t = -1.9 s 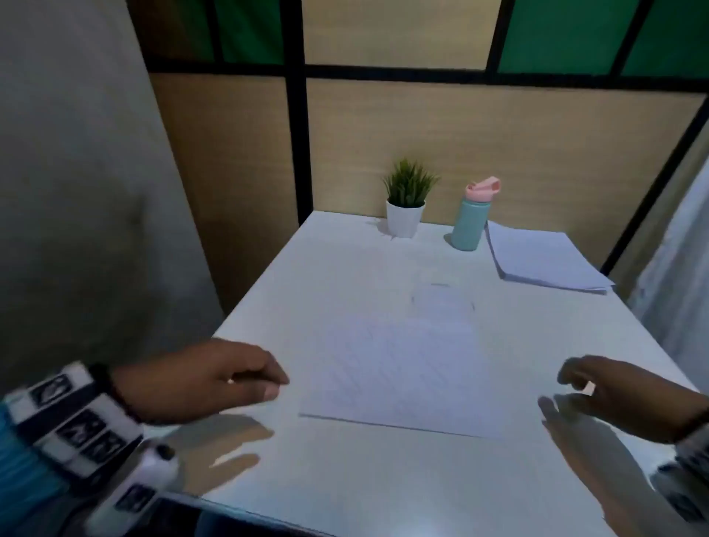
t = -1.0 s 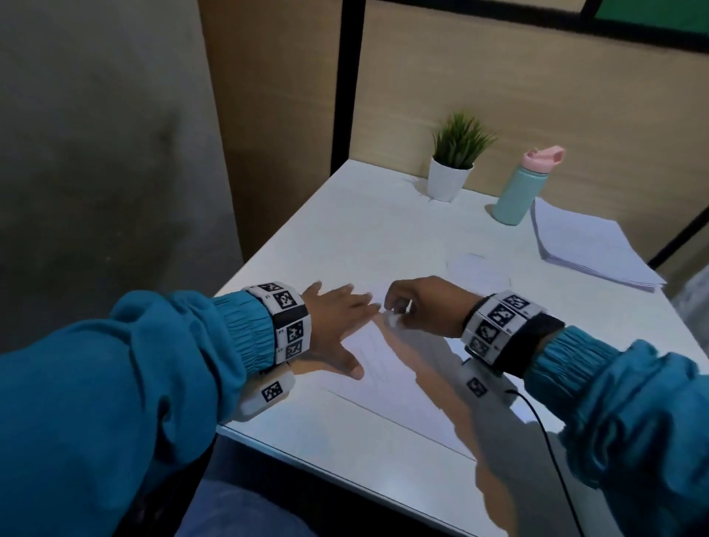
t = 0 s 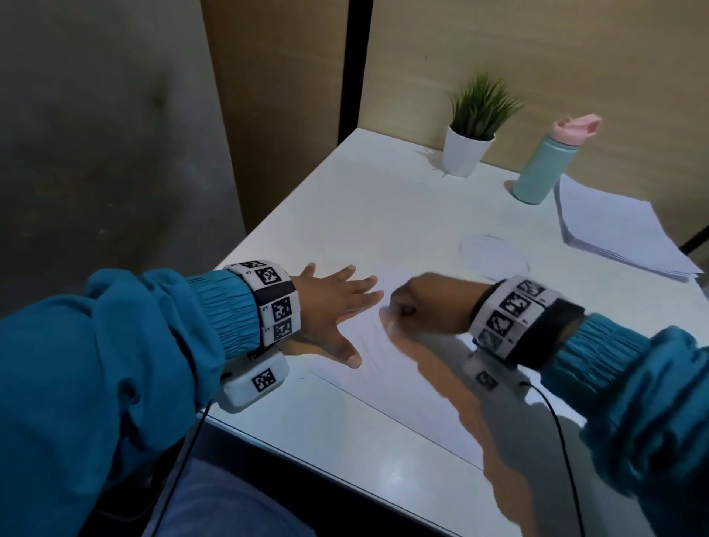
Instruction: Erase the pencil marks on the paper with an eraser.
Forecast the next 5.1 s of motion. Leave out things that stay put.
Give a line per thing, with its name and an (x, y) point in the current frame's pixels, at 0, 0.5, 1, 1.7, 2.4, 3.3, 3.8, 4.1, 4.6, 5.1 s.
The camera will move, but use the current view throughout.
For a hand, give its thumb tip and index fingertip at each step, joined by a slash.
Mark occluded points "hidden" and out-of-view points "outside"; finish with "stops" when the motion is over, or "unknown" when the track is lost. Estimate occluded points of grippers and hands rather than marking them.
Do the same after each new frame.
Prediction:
small white eraser: (392, 321) (392, 312) (389, 347) (396, 331) (404, 304) (331, 297) (306, 342) (310, 339) (336, 298) (326, 356)
left hand: (362, 363)/(378, 288) (365, 371)/(379, 291) (363, 366)/(381, 289) (365, 365)/(380, 288) (366, 366)/(381, 288) (298, 371)/(319, 282) stops
right hand: (394, 319)/(405, 325) (393, 308)/(401, 313) (391, 344)/(398, 347) (400, 326)/(408, 328) (403, 299)/(416, 307) (331, 289)/(338, 293) (311, 333)/(325, 341) (318, 333)/(330, 341) (336, 291)/(356, 298) (331, 350)/(348, 356)

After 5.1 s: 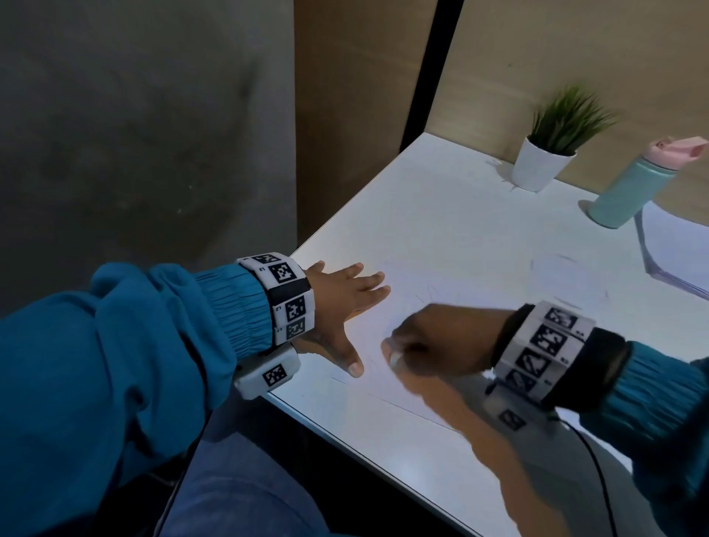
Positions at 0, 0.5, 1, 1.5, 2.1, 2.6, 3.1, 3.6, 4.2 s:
small white eraser: (395, 359) (400, 368) (409, 315) (368, 368) (368, 374) (394, 305) (371, 377) (409, 332) (424, 340)
right hand: (401, 353)/(417, 361) (405, 364)/(420, 378) (412, 313)/(432, 324) (379, 364)/(380, 380) (374, 370)/(370, 387) (399, 303)/(405, 311) (377, 372)/(379, 384) (414, 330)/(431, 345) (430, 338)/(451, 353)

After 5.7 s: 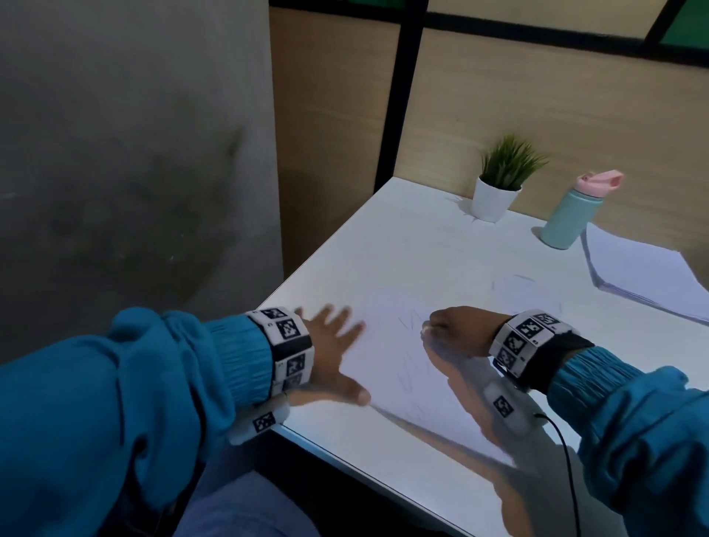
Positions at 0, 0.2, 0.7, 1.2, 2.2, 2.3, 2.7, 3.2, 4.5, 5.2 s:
white paper sheet with pencil scribbles: (419, 368) (413, 373) (401, 369) (389, 368) (372, 398) (372, 398) (374, 383) (369, 384) (376, 383) (380, 376)
small white eraser: (427, 327) (425, 326) (388, 321) (366, 320) (399, 353) (402, 327) (374, 313) (375, 308) (391, 321) (401, 330)
left hand: (374, 405)/(363, 327) (405, 413)/(410, 348) (365, 369)/(371, 300) (355, 372)/(371, 304) (355, 407)/(367, 322) (354, 404)/(370, 323) (351, 385)/(365, 304) (346, 383)/(360, 302) (349, 383)/(380, 308) (365, 375)/(393, 304)
right hand: (432, 328)/(442, 339) (429, 328)/(436, 335) (390, 317)/(413, 325) (367, 316)/(373, 324) (405, 354)/(413, 347) (406, 326)/(406, 323) (377, 312)/(373, 311) (374, 307)/(376, 308) (395, 320)/(396, 321) (403, 324)/(406, 330)

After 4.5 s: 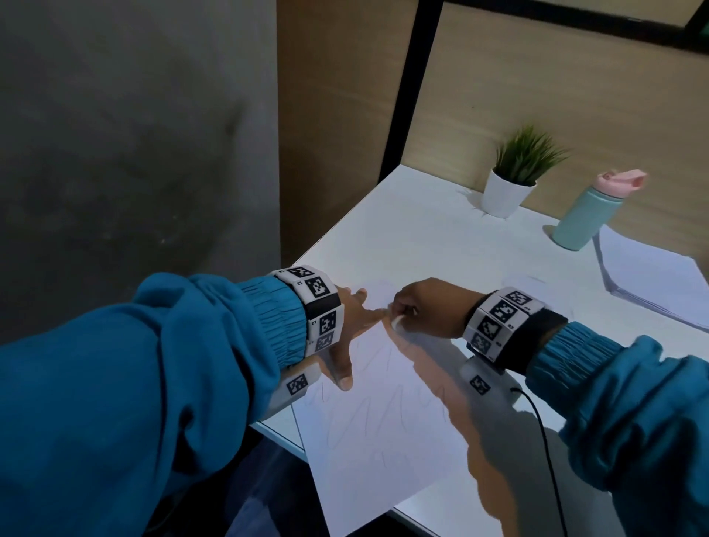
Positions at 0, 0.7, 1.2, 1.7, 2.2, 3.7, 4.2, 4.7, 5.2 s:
white paper sheet with pencil scribbles: (379, 387) (383, 379) (414, 394) (412, 397) (414, 397) (414, 398) (418, 399) (425, 401) (472, 409)
small white eraser: (397, 321) (407, 332) (446, 327) (447, 324) (430, 355) (454, 380) (459, 341) (450, 375) (488, 364)
left hand: (351, 389)/(385, 307) (367, 380)/(399, 303) (393, 395)/(431, 313) (392, 391)/(438, 312) (390, 394)/(440, 319) (393, 396)/(439, 318) (394, 395)/(439, 317) (417, 402)/(446, 315) (436, 405)/(465, 325)
right hand: (401, 320)/(401, 322) (410, 325)/(412, 331) (446, 325)/(449, 330) (448, 320)/(459, 330) (438, 356)/(441, 363) (461, 372)/(474, 382) (464, 337)/(467, 346) (453, 368)/(466, 379) (489, 361)/(499, 368)

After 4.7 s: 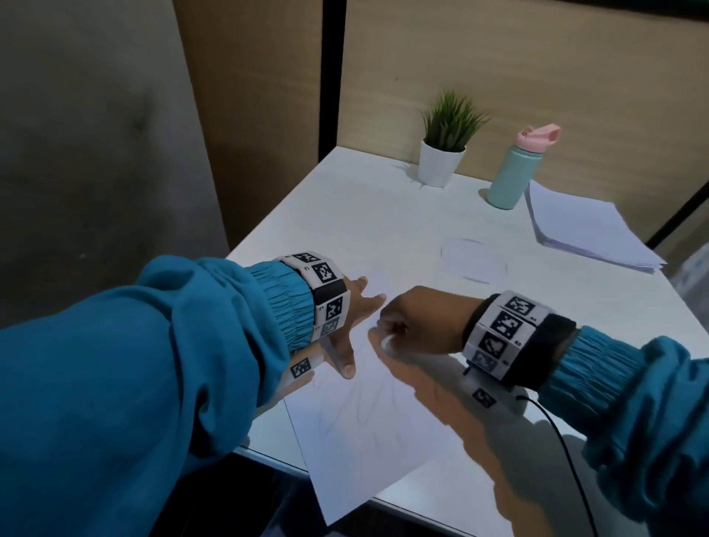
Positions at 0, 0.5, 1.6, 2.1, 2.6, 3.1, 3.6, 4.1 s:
white paper sheet with pencil scribbles: (369, 373) (415, 372) (419, 379) (419, 378) (418, 378) (430, 361) (422, 352) (428, 364)
small white eraser: (388, 343) (425, 327) (417, 335) (413, 323) (400, 341) (457, 321) stops
left hand: (358, 375)/(384, 287) (378, 375)/(403, 293) (378, 379)/(404, 295) (378, 377)/(405, 294) (376, 378)/(405, 294) (406, 379)/(398, 290) (416, 350)/(377, 277) (417, 354)/(400, 282)
right hand: (390, 336)/(403, 344) (425, 324)/(435, 328) (416, 327)/(435, 341) (413, 317)/(430, 331) (405, 334)/(413, 347) (463, 314)/(486, 326) (460, 322)/(479, 334) (460, 323)/(481, 331)

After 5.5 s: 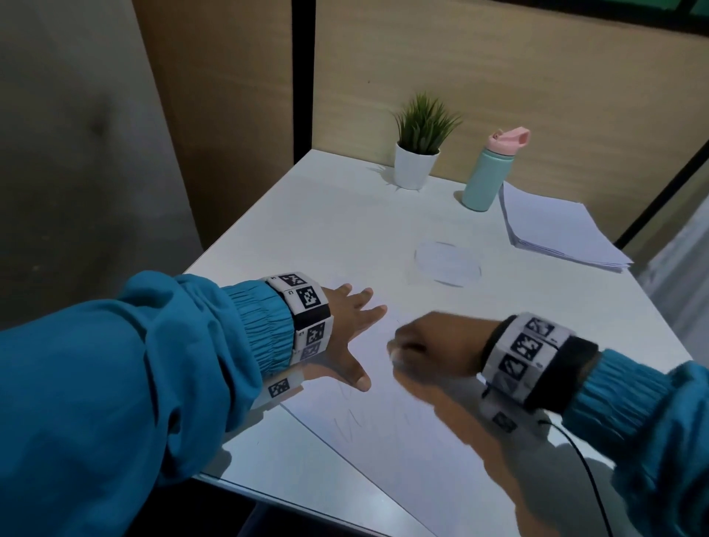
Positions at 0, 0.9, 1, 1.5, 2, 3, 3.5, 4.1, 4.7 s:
white paper sheet with pencil scribbles: (394, 396) (401, 394) (395, 377) (397, 381) (395, 379) (395, 379) (394, 374) (390, 364) (390, 367)
small white eraser: (395, 355) (384, 323) (386, 318) (362, 375) (384, 322) (368, 323) (363, 328) (373, 311) (370, 337)
left hand: (369, 386)/(381, 301) (361, 387)/(379, 298) (350, 388)/(374, 300) (345, 389)/(373, 300) (347, 387)/(365, 292) (346, 386)/(365, 292) (347, 388)/(365, 293) (337, 390)/(366, 301) (335, 389)/(364, 301)
right hand: (399, 349)/(416, 361) (386, 319)/(396, 329) (388, 311)/(405, 322) (368, 369)/(381, 387) (386, 317)/(402, 330) (371, 318)/(386, 330) (373, 327)/(379, 336) (377, 308)/(392, 319) (370, 329)/(387, 344)

